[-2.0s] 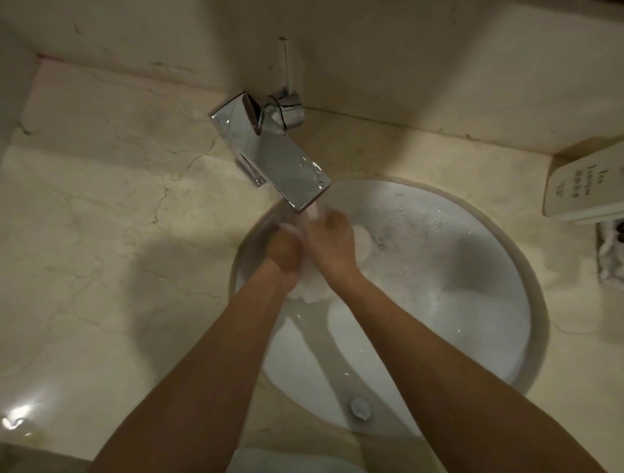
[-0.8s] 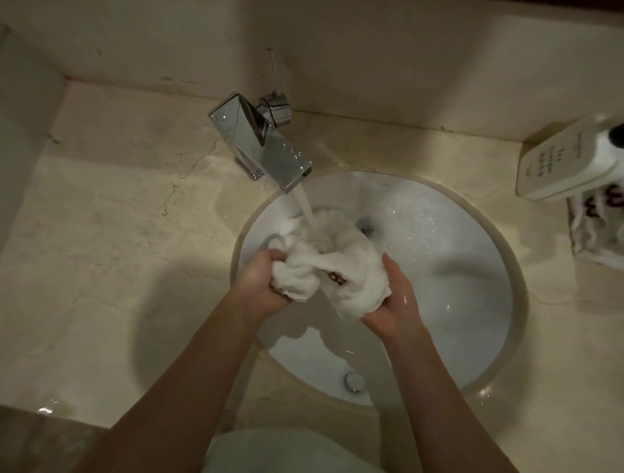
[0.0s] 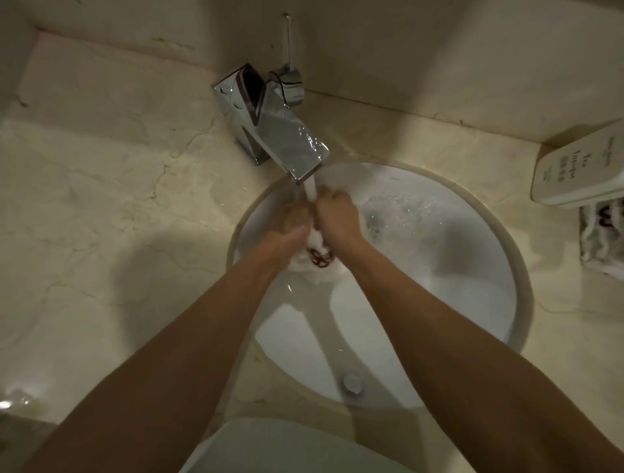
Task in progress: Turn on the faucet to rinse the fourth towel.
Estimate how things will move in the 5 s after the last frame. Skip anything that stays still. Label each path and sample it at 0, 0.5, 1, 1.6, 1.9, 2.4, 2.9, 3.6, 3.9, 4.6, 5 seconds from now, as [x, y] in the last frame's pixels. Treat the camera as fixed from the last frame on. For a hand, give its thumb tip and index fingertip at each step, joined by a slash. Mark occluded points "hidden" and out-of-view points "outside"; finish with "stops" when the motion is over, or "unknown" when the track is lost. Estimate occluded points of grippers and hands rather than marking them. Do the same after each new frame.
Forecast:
wet white towel: [317, 252] [317, 248] [314, 259] [317, 259] [311, 259] [303, 256] [324, 262] [314, 249] [339, 245] [311, 262] [316, 276]
left hand: [307, 208]/[314, 216] [307, 214]/[312, 224] [313, 226]/[298, 230] [308, 204]/[315, 217] [311, 201]/[325, 214] [303, 200]/[309, 206] [318, 206]/[326, 226] [300, 205]/[307, 206] [329, 191]/[330, 212] [302, 200]/[307, 204] [282, 253]/[293, 253]
right hand: [320, 187]/[311, 206] [325, 236]/[308, 234] [319, 240]/[311, 250] [320, 192]/[317, 205] [313, 195]/[311, 212] [306, 192]/[298, 202] [318, 196]/[319, 206] [332, 235]/[322, 228] [354, 197]/[322, 217] [304, 174]/[314, 193] [342, 279]/[323, 264]

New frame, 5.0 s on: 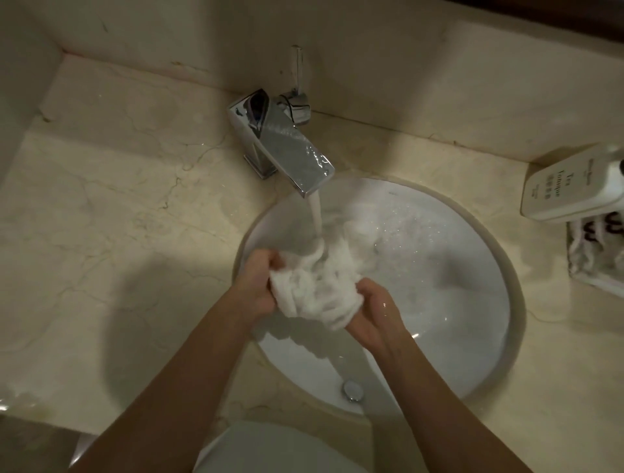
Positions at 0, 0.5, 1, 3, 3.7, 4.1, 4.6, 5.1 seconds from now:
wet white towel: [318, 285] [321, 268] [320, 274] [317, 275] [323, 283] [322, 265] [329, 273] [315, 279]
left hand: [286, 262]/[297, 262] [306, 211]/[317, 225] [308, 209]/[310, 221] [302, 213]/[319, 229] [324, 208]/[329, 223] [307, 240]/[315, 253] [303, 226]/[318, 236] [312, 220]/[318, 227]
right hand: [343, 287]/[324, 274] [324, 225]/[307, 242] [325, 200]/[309, 221] [320, 193]/[318, 208] [339, 203]/[320, 219] [340, 224]/[330, 227] [346, 256]/[330, 254] [319, 204]/[308, 222]

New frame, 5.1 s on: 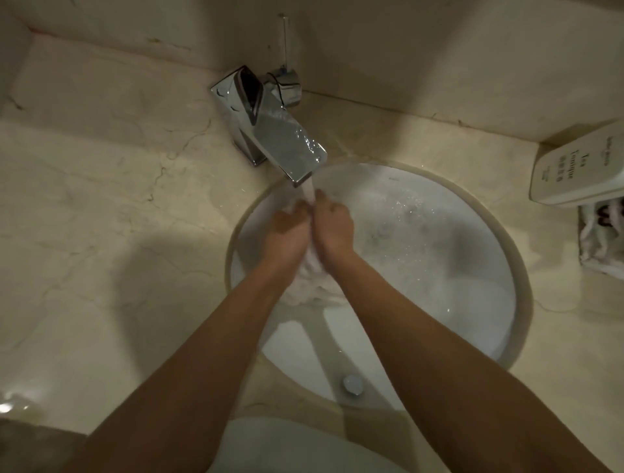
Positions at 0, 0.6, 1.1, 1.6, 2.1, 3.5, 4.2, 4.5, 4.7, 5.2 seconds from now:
wet white towel: [312, 271] [308, 264] [332, 258] [331, 272] [313, 267] [323, 276] [311, 274] [310, 273] [326, 266] [326, 268]
left hand: [307, 210]/[314, 217] [296, 198]/[310, 201] [313, 231]/[327, 239] [294, 223]/[329, 237] [293, 226]/[301, 228] [295, 254]/[340, 262] unknown
right hand: [314, 192]/[304, 212] [306, 198]/[297, 220] [348, 208]/[332, 213] [363, 252]/[341, 252] [328, 188]/[321, 206] [363, 260]/[361, 262] [293, 197]/[295, 210] [293, 208]/[286, 221] [374, 215]/[351, 215] [367, 226]/[333, 237]

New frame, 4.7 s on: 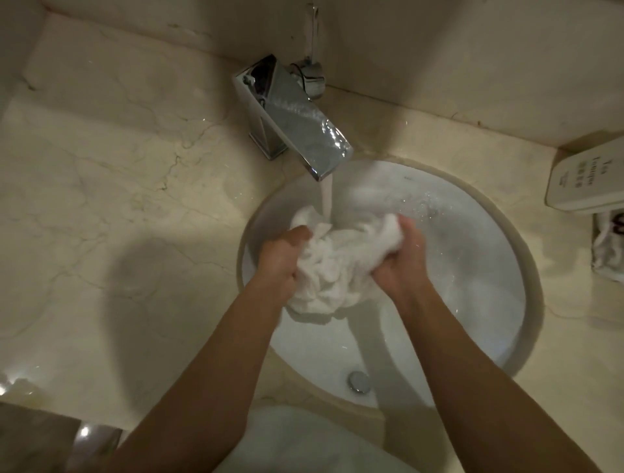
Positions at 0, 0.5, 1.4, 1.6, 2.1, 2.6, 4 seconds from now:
wet white towel: [336, 263] [338, 265] [334, 270] [324, 278] [322, 276] [325, 283] [338, 272]
left hand: [315, 232]/[315, 240] [310, 207]/[321, 218] [318, 211]/[319, 216] [321, 237]/[316, 220] [323, 219]/[315, 221] [318, 241]/[312, 231] [323, 248]/[321, 240]
right hand: [388, 214]/[364, 213] [382, 224]/[346, 235] [342, 212]/[343, 227] [330, 235]/[329, 234] [322, 210]/[324, 216] [330, 239]/[332, 245] [369, 269]/[370, 240]

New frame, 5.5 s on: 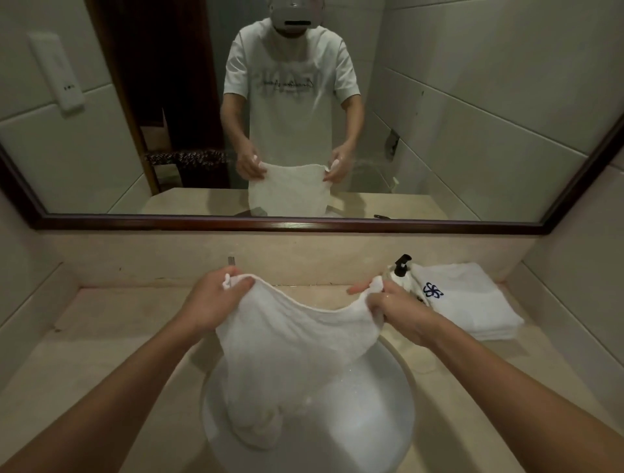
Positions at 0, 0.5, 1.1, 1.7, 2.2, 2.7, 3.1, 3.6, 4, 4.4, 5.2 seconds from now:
wet white towel: [288, 346] [298, 333] [289, 342] [314, 261] [312, 370] [280, 360] [304, 343] [271, 373] [301, 341] [303, 340] [317, 341]
left hand: [251, 275]/[247, 290] [287, 251]/[299, 256] [283, 239]/[300, 243] [313, 338]/[305, 332] [269, 344]/[281, 333] [270, 363]/[271, 336] [288, 346]/[287, 334] [272, 351]/[268, 342] [296, 351]/[293, 327] [270, 355]/[268, 342] [278, 362]/[272, 359]
right hand: [360, 300]/[347, 292] [321, 258]/[314, 263] [272, 292]/[283, 270] [319, 228]/[309, 214] [340, 381]/[355, 384] [279, 350]/[272, 346] [307, 346]/[293, 331] [266, 366]/[261, 359] [280, 336]/[273, 326] [283, 333]/[275, 322] [296, 330]/[291, 317]

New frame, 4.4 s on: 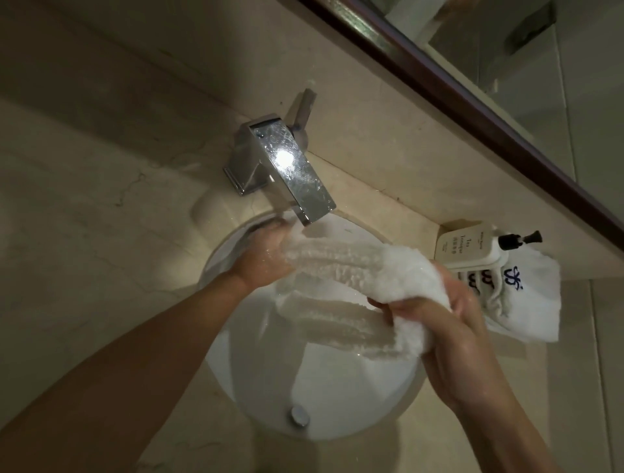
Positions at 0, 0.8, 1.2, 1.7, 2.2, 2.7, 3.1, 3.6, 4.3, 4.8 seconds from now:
wet white towel: [375, 288] [390, 295] [349, 293] [278, 264] [252, 280] [249, 276] [288, 275] [278, 273] [324, 261] [359, 260]
left hand: [300, 260]/[296, 237] [301, 267]/[290, 255] [362, 293]/[365, 234] [285, 268]/[292, 236] [271, 302]/[292, 271] [268, 286]/[270, 268] [290, 279]/[281, 268] [273, 239]/[266, 225] [317, 246]/[320, 240] [325, 252]/[331, 240]
right hand: [394, 304]/[380, 273] [424, 316]/[414, 284] [351, 296]/[363, 262] [291, 243]/[282, 226] [261, 255]/[260, 250] [269, 259]/[272, 249] [259, 287]/[290, 238] [282, 244]/[284, 227] [331, 258]/[354, 243] [379, 269]/[409, 260]

